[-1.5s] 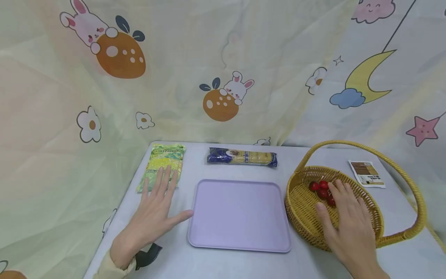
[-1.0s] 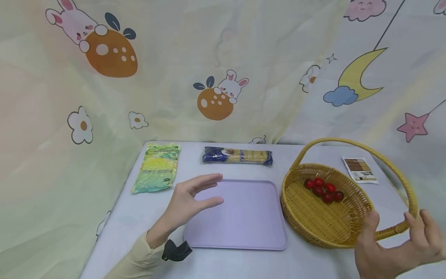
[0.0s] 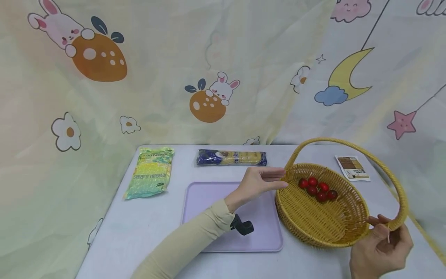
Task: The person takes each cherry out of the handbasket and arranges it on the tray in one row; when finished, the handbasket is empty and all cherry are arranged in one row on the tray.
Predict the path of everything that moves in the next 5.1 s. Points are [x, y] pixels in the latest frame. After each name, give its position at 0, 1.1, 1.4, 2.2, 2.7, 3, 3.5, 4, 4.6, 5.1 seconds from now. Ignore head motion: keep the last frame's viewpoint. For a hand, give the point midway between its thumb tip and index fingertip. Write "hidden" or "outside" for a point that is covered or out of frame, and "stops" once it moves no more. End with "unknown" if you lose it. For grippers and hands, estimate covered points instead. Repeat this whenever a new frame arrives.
red cherry: [303, 184] hidden hidden hidden [313, 183] [281, 177] [212, 196] [194, 205] [192, 207] [192, 210]
left hand: [288, 179] [326, 176] [323, 177] [312, 182] [312, 178] [285, 176] [215, 196] [196, 206] [194, 209] [214, 188]

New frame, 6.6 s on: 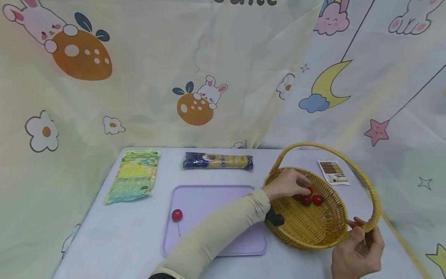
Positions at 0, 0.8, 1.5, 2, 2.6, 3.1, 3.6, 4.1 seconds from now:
dark red cherry: hidden hidden hidden [287, 190] [247, 189] [213, 197] [197, 207] [193, 212]
left hand: [314, 190] [305, 193] [304, 194] [292, 192] [251, 192] [216, 200] [199, 210] [196, 215]

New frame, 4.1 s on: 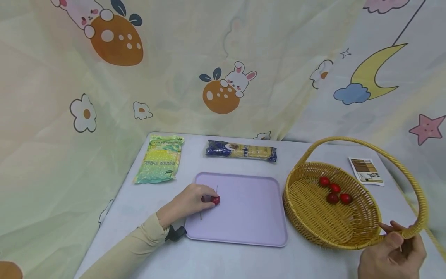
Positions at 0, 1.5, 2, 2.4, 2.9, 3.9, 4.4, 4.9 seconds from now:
dark red cherry: [332, 198] [332, 198] [332, 198] [332, 198] hidden hidden [332, 193] [285, 184]
left hand: [218, 203] [303, 189] [348, 188] [360, 190] [348, 197] [345, 204] [337, 196] [291, 188]

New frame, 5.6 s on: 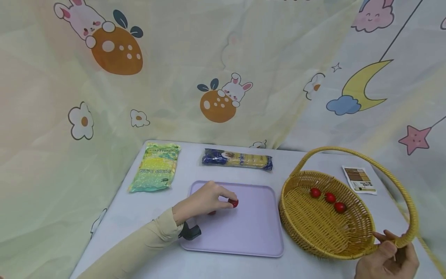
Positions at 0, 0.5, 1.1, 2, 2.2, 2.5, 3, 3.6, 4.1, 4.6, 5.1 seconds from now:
dark red cherry: [233, 202] [225, 208] [226, 209] hidden hidden hidden hidden [224, 209] stops
left hand: [238, 205] [230, 212] [231, 213] [289, 192] [303, 191] [325, 190] [338, 186] [332, 185] [322, 192] [324, 197] [325, 194]

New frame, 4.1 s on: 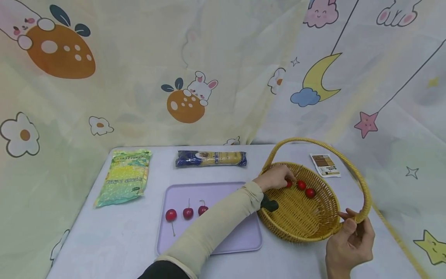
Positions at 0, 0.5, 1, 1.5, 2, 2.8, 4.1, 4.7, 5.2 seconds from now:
red cherry: [288, 184] [288, 184] [290, 183] [256, 182] [225, 199] [219, 208] hidden hidden [216, 208]
left hand: [294, 182] [295, 186] [296, 183] [263, 183] [230, 200] [224, 210] [287, 180] [306, 178] [313, 177]

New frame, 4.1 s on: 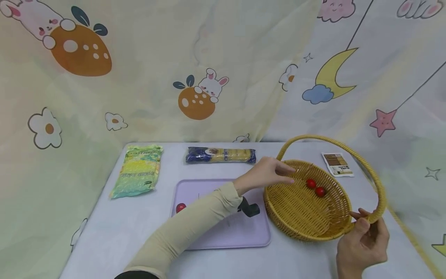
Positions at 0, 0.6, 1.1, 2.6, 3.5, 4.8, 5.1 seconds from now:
red cherry: [311, 184] [311, 184] [311, 184] [313, 187] [272, 186] [241, 204] [240, 205]
left hand: [297, 178] [317, 177] [324, 176] [319, 189] [277, 188] [247, 207] [251, 199]

